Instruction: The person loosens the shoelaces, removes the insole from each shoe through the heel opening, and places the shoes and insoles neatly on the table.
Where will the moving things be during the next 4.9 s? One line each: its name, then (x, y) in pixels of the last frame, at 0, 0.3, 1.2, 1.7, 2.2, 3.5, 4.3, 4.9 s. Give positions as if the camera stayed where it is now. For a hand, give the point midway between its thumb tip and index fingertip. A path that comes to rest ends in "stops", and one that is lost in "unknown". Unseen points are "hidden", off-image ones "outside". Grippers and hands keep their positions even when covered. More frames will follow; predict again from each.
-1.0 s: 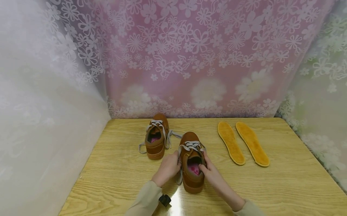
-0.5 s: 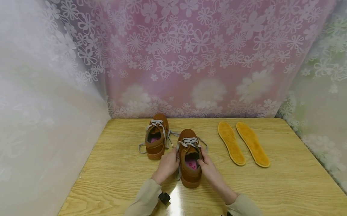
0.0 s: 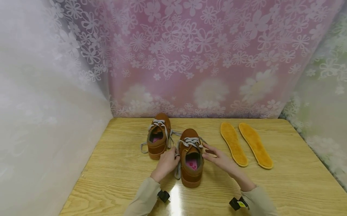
brown lace-up shoe: (191, 157) (191, 157) (191, 158) (191, 157) (191, 157) (189, 153) (160, 136) (129, 150)
left hand: (181, 155) (181, 153) (183, 148) (185, 149) (185, 147) (184, 144) (154, 131) (121, 145)
right hand: (205, 148) (207, 148) (209, 155) (208, 147) (203, 143) (201, 141) (171, 128) (139, 139)

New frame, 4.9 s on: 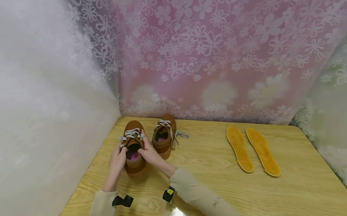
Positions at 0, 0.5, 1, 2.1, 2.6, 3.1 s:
brown lace-up shoe: (134, 148) (134, 155) (137, 148) (146, 136) stops
left hand: (127, 143) (127, 147) (130, 141) (142, 128) (141, 127) unknown
right hand: (145, 138) (144, 144) (149, 143) (172, 134) (174, 134) unknown

